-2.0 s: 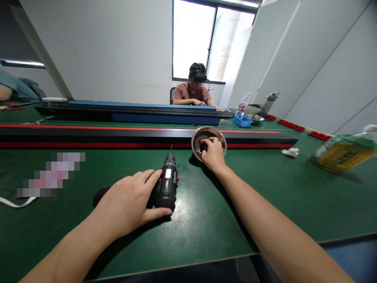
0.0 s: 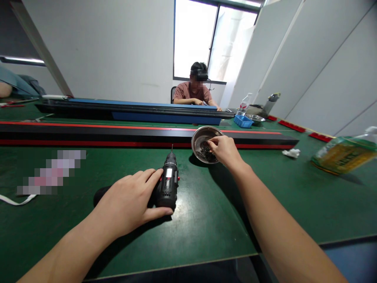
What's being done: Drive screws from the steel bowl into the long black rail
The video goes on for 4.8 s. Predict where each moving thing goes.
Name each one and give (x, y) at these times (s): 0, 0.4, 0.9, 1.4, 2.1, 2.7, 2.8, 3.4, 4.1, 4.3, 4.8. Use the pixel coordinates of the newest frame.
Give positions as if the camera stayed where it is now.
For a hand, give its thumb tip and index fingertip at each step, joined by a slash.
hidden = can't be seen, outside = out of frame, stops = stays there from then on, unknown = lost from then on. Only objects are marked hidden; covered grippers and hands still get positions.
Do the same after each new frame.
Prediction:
black cordless drill: (167, 185) (168, 185) (166, 195) (163, 198) (163, 198) (162, 198) (162, 198) (163, 197) (167, 182) stops
left hand: (169, 207)/(163, 172) (170, 207)/(163, 172) (166, 221)/(163, 179) (163, 225)/(160, 184) (163, 223)/(159, 184) (162, 223)/(158, 184) (162, 223)/(158, 184) (163, 223)/(161, 180) (169, 202)/(165, 168) stops
right hand: (209, 142)/(205, 144) (211, 136)/(209, 145) (185, 144)/(184, 146) (170, 146)/(170, 147) (169, 149)/(169, 150) (171, 149)/(169, 150) (172, 148)/(169, 151) (174, 147)/(170, 145) (188, 139)/(175, 144) (191, 143)/(177, 143) (194, 145)/(183, 141)

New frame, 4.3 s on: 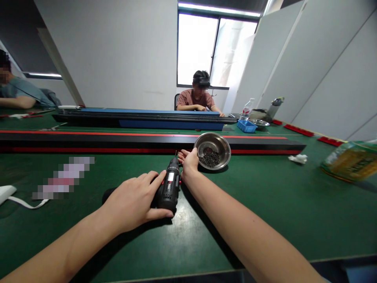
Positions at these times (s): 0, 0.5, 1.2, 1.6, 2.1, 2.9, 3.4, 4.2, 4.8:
right hand: (193, 149)/(180, 149) (197, 151)/(185, 147) (198, 151)/(186, 147) (198, 150)/(186, 148) (199, 150)/(187, 148) (198, 149)/(186, 149) (189, 141)/(182, 145) (215, 154)/(212, 153) (217, 156)/(213, 157)

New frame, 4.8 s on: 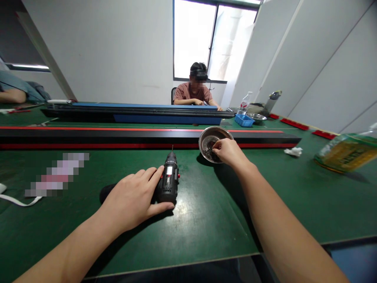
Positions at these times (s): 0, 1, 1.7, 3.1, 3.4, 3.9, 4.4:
left hand: (171, 201)/(164, 170) (170, 208)/(164, 172) (170, 210)/(165, 174) (171, 211)/(165, 174) (172, 211)/(165, 174) (173, 207)/(165, 172) (174, 205)/(165, 171)
right hand: (216, 151)/(212, 151) (202, 137)/(200, 139) (174, 142)/(172, 144) (179, 134)/(171, 145) (178, 134)/(171, 146) (181, 134)/(175, 145) (181, 135)/(175, 145)

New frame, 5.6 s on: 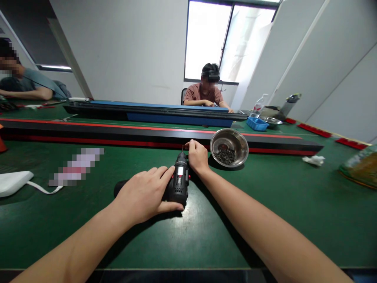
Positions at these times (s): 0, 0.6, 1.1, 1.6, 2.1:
right hand: (191, 140)/(184, 148) (228, 142)/(220, 138) (223, 154)/(221, 151) (223, 156)/(220, 155) (225, 147)/(222, 148)

